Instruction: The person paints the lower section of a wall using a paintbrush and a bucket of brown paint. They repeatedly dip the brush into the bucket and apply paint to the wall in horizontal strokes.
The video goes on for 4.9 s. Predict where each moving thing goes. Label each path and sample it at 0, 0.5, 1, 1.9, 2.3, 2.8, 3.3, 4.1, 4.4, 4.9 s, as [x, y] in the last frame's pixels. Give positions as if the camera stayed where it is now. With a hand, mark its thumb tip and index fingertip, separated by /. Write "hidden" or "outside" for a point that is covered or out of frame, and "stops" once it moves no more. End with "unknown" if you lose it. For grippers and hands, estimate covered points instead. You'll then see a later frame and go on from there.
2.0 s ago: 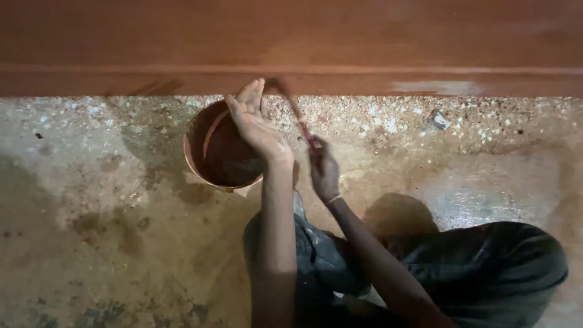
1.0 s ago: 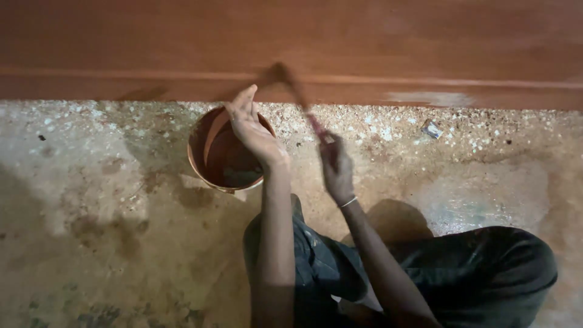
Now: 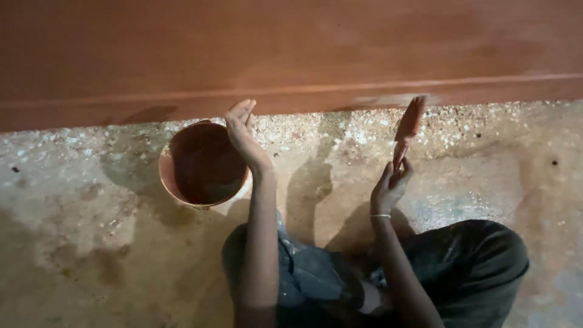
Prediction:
paintbrush with red handle: [404, 138] [342, 137] [304, 151] [337, 136] [290, 137] [383, 134] [342, 134] [319, 133] [313, 129] [351, 127]
left hand: [227, 117]/[244, 102] [240, 116]/[262, 108] [270, 114]/[285, 102] [227, 114]/[254, 91] [215, 119]/[239, 93] [236, 110]/[253, 92] [232, 114]/[257, 96] [217, 118]/[242, 94] [211, 119]/[237, 92] [212, 119]/[236, 93]
right hand: [389, 163]/[401, 157] [356, 170]/[353, 159] [321, 178]/[324, 165] [337, 168]/[342, 153] [299, 171]/[303, 156] [375, 162]/[384, 152] [348, 163]/[351, 148] [324, 162]/[326, 150] [308, 158]/[315, 144] [355, 157]/[359, 144]

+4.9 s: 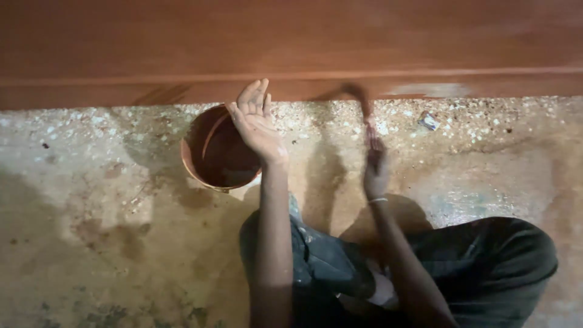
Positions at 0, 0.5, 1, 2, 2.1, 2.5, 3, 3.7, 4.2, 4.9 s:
paintbrush with red handle: [368, 120] [326, 137] [420, 143] [238, 148] [233, 145] [249, 145] [305, 138] [439, 124] stops
left hand: [229, 109]/[253, 84] [288, 108]/[305, 100] [259, 114]/[263, 115] [220, 186]/[208, 173] [217, 185]/[210, 172] [215, 187]/[207, 175] [209, 190]/[201, 183] [270, 134]/[269, 113] [360, 117]/[355, 98] [359, 120]/[358, 107]
right hand: [371, 151]/[376, 139] [339, 169]/[343, 157] [409, 174]/[409, 170] [249, 149]/[259, 145] [244, 145]/[251, 142] [257, 147]/[268, 132] [344, 136]/[328, 128] [462, 157]/[436, 153] [444, 153]/[434, 152] [439, 147]/[435, 151]

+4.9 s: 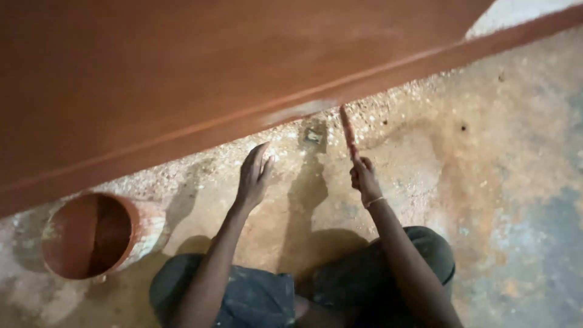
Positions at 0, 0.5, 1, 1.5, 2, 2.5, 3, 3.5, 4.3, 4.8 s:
paintbrush with red handle: [350, 140] [344, 134] [306, 148] [308, 145] [335, 135] [365, 133] [348, 131] [313, 142] [360, 123] [342, 126]
left hand: [270, 159]/[267, 146] [287, 161]/[285, 147] stops
right hand: [355, 159]/[354, 163] [355, 152]/[352, 153] [326, 167]/[323, 165] [328, 165]/[325, 162] [343, 154]/[341, 155] [361, 144]/[362, 149] [354, 145]/[347, 147] [332, 157]/[322, 156] [361, 138]/[360, 139] [347, 144]/[348, 141]

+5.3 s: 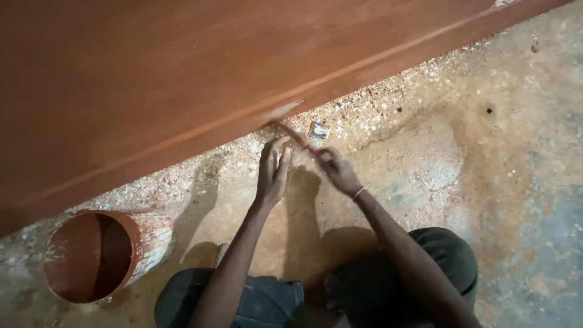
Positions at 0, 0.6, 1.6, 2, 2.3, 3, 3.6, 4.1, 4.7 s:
paintbrush with red handle: [303, 143] [300, 143] [364, 116] [318, 131] [375, 116] [353, 117] [356, 113] [304, 133] [260, 177]
left hand: [287, 152]/[289, 139] [282, 147]/[278, 132] [273, 146]/[273, 133] [269, 147]/[270, 136] [272, 146]/[272, 135] [247, 139]/[250, 127] [230, 128]/[240, 122] [238, 129]/[244, 120] [217, 133]/[228, 121]
right hand: [320, 161]/[321, 152] [323, 164]/[323, 153] [359, 145]/[367, 138] [336, 149]/[337, 140] [368, 137]/[370, 136] [352, 143]/[357, 136] [351, 139]/[358, 132] [314, 158]/[315, 147] [272, 188]/[272, 175]

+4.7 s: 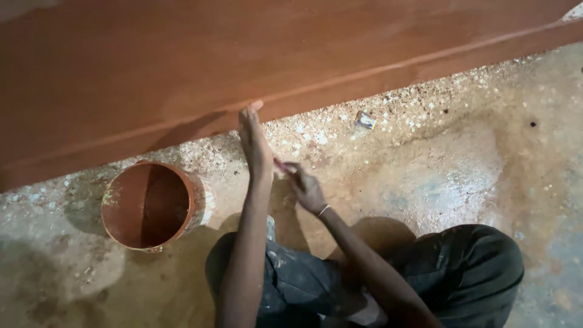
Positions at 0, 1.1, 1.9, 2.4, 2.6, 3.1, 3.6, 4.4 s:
paintbrush with red handle: [279, 165] [404, 118] [427, 109] [390, 112] [395, 113] [395, 113] [271, 154] [261, 159]
left hand: [249, 114]/[259, 105] [221, 122]/[236, 110] [283, 129]/[287, 118] [285, 128]/[287, 118] [286, 128]/[290, 117] [284, 129]/[289, 118] [206, 130]/[224, 117] [169, 131]/[185, 114]
right hand: [290, 177]/[291, 165] [400, 143]/[407, 138] [408, 132]/[414, 130] [387, 135]/[391, 131] [385, 139]/[391, 136] [392, 137]/[398, 132] [296, 172]/[297, 162] [286, 180]/[283, 174]

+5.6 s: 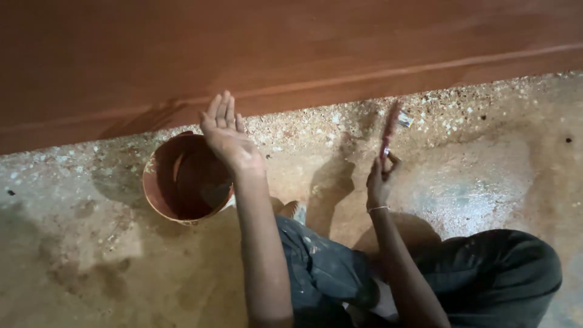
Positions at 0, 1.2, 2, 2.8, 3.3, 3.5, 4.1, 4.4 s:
paintbrush with red handle: [388, 137] [342, 134] [278, 163] [327, 129] [345, 146] [341, 140] [395, 133] [429, 120]
left hand: [200, 114]/[218, 94] [245, 101]/[265, 93] [192, 122]/[216, 97] [200, 117]/[230, 95] [251, 113]/[278, 101] [265, 114]/[283, 101] [323, 119]/[321, 102] [327, 119]/[328, 103]
right hand: [373, 158]/[379, 154] [359, 159]/[360, 151] [284, 174]/[282, 162] [346, 159]/[342, 151] [360, 171]/[361, 161] [360, 160]/[359, 151] [404, 155]/[406, 149] [431, 141]/[435, 136]

